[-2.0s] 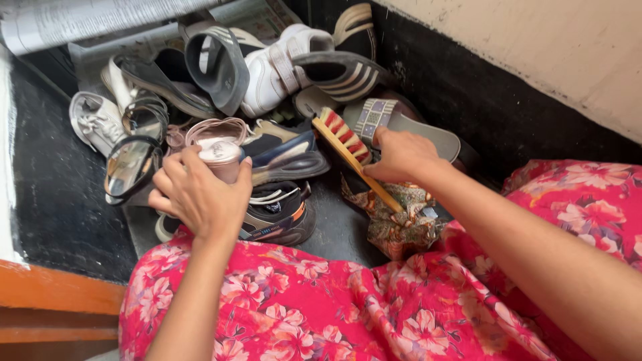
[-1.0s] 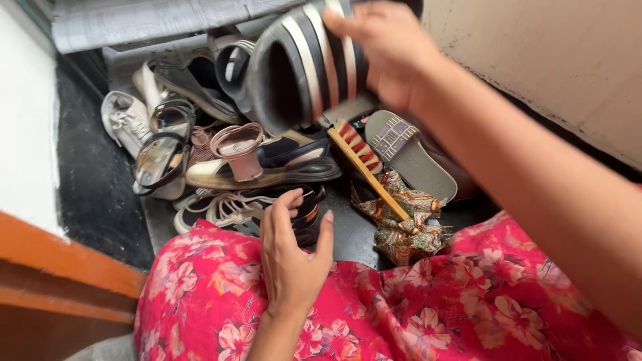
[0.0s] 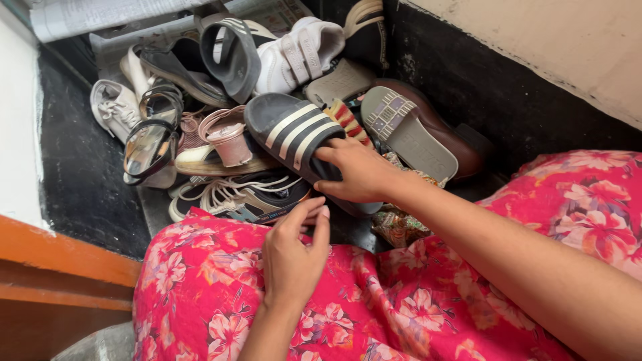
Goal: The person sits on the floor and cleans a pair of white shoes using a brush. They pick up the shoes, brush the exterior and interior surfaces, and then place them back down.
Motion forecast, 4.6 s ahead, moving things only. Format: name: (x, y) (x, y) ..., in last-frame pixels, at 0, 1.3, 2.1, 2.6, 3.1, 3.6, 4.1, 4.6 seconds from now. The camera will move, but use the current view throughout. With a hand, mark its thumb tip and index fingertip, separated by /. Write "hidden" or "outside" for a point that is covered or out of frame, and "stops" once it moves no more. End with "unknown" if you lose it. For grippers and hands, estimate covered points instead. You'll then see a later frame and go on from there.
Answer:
black slide sandal with white stripes: (306, 145) (310, 156) (310, 156) (339, 147) (327, 60) (319, 2) stops
white velcro-strap shoe: (296, 56) (296, 56) (296, 56) (296, 56) (296, 56) (300, 40) (310, 42) outside
wooden shoe brush with red bristles: (348, 122) (348, 122) (348, 122) (371, 140) (377, 121) (384, 103) (390, 100) (420, 84)
brown patterned cloth: (403, 219) (400, 215) (408, 182) (448, 168) stops
left hand: (325, 210)/(320, 197) (339, 215)/(329, 234) (335, 202)/(319, 189) (332, 126)/(306, 83) unknown
right hand: (322, 189)/(320, 157) (413, 217)/(393, 190) (439, 143)/(428, 116) (383, 181)/(385, 175) (368, 183)/(387, 178) (373, 158)/(377, 155) (386, 154)/(385, 161) (405, 117)/(419, 132)

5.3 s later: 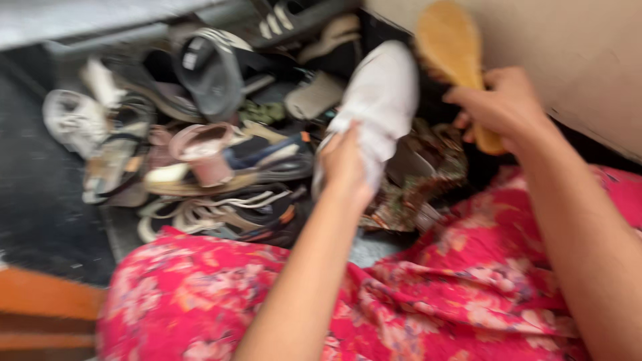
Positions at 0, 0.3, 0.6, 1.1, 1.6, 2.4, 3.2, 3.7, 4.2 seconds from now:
white velcro-strap shoe: (373, 115) (351, 150) (353, 149) (381, 76) (328, 75) (341, 121) (318, 124) (350, 112) (384, 146)
wooden shoe brush with red bristles: (459, 65) (418, 92) (414, 92) (507, 78) (394, 118) hidden (390, 188) stops
left hand: (357, 113)/(368, 113) (331, 156)/(333, 157) (321, 148)/(341, 151) (299, 27)/(390, 24) (167, 72)/(326, 11) (312, 131)/(344, 94) (358, 162)/(351, 144) (368, 161)/(367, 140) (400, 176)/(403, 146)
right hand: (447, 95)/(456, 95) (420, 122)/(430, 121) (419, 123)/(430, 122) (475, 54)/(486, 63) (385, 137)/(413, 120) (384, 100)/(363, 120) (380, 94)/(391, 130) (405, 77)/(397, 90) (428, 47)/(394, 68)

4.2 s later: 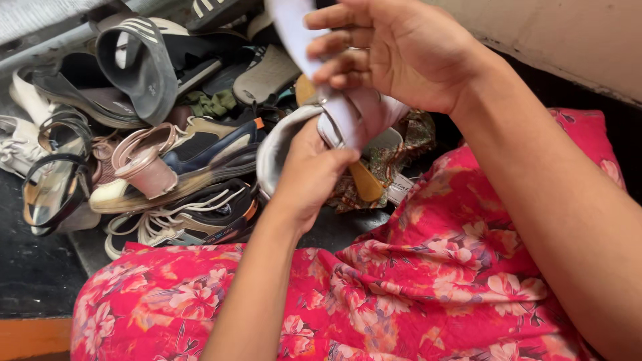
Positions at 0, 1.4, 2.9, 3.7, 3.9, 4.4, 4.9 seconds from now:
white velcro-strap shoe: (336, 120) (284, 86) (279, 109) (225, 104) (241, 91) (259, 96) (239, 104)
left hand: (357, 152)/(357, 118) (199, 42)/(290, 35) (159, 105)/(275, 68) (111, 126)/(230, 74) (145, 127)/(255, 87) (160, 125)/(272, 93) (133, 123)/(237, 84)
right hand: outside/(329, 28) (282, 127)/(305, 68) (327, 24)/(320, 59) (239, 141)/(238, 114) (240, 141)/(243, 110) (254, 145)/(273, 117) (279, 74)/(294, 68)

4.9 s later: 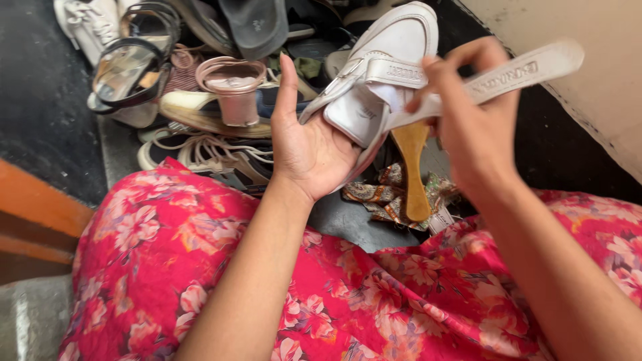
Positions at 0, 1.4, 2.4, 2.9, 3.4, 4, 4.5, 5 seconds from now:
white velcro-strap shoe: (371, 85) (366, 88) (365, 85) (372, 87) (366, 84) (370, 85) (364, 88) (343, 86)
wooden shoe brush with red bristles: (412, 158) (412, 158) (412, 158) (412, 158) (412, 158) (412, 158) (420, 139) (602, 60)
left hand: (274, 59)/(371, 67) (246, 69)/(359, 62) (258, 64)/(365, 66) (350, 92)/(374, 91) (285, 66)/(367, 72) (353, 96)/(367, 84) (398, 121)/(394, 106) (389, 127)/(388, 113)
right hand: (425, 75)/(439, 75) (406, 104)/(404, 95) (395, 104)/(398, 96) (387, 123)/(414, 111) (400, 120)/(400, 106) (428, 112)/(452, 90) (412, 156)/(427, 152) (543, 51)/(530, 82)

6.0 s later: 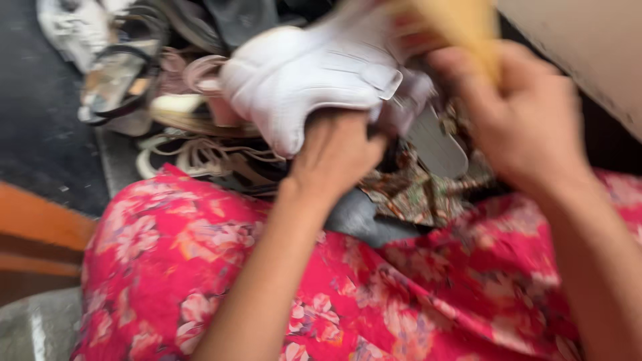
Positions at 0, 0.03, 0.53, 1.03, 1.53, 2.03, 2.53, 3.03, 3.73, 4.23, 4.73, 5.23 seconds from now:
white velcro-strap shoe: (316, 75) (319, 75) (320, 74) (338, 94) (377, 65) (266, 89) (256, 97) (275, 66) (365, 75) (358, 84) (282, 72) (350, 89)
wooden shoe brush with red bristles: (453, 30) hidden hidden hidden hidden (404, 55) (371, 69) (533, 50) hidden (531, 58) (367, 75) (484, 67)
left hand: (385, 128)/(373, 100) (385, 129)/(372, 99) (393, 135)/(374, 89) (420, 116)/(400, 74) (327, 55)/(377, 38) (333, 41)/(345, 8) (371, 71)/(365, 69) (328, 48)/(342, 54) (300, 27)/(346, 16) (298, 51)/(325, 32) (230, 51)/(257, 24) (324, 80)/(346, 63)
right hand: (413, 74)/(430, 82) (436, 47)/(448, 72) (449, 61)/(462, 97) (445, 82)/(443, 112) (481, 61)/(465, 112) (403, 130)/(400, 130) (382, 159)/(370, 165) (474, 79)/(448, 109) (466, 35)/(451, 76) (442, 60)/(421, 94) (376, 136)/(380, 154) (413, 114)/(418, 113)

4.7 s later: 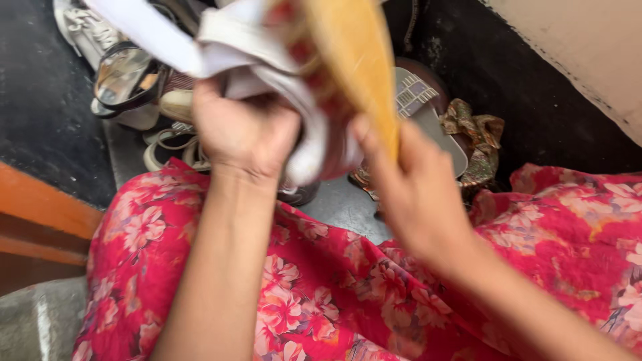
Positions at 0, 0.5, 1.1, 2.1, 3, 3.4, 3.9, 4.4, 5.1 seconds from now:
white velcro-strap shoe: (271, 65) (339, 82) (338, 99) (388, 109) (277, 40) (331, 92) (280, 52) (287, 67) (288, 53)
wooden shoe brush with red bristles: (346, 60) (446, 45) (392, 46) (519, 54) (372, 100) (364, 44) (376, 136) (361, 90) (406, 42)
left hand: (219, 45)/(245, 17) (313, 73)/(335, 55) (333, 102)/(338, 80) (394, 127)/(399, 105) (204, 5)/outside (301, 51)/(352, 29) (235, 35)/(257, 21) (261, 81)/(287, 63) (281, 50)/(309, 48)
right hand: (365, 126)/(370, 145) (401, 104)/(407, 104) (389, 123)/(386, 125) outside/(486, 23) (393, 178)/(397, 177) (378, 84)/(387, 114) (382, 220)/(385, 204) (387, 176)/(425, 171) (375, 109)/(375, 73)

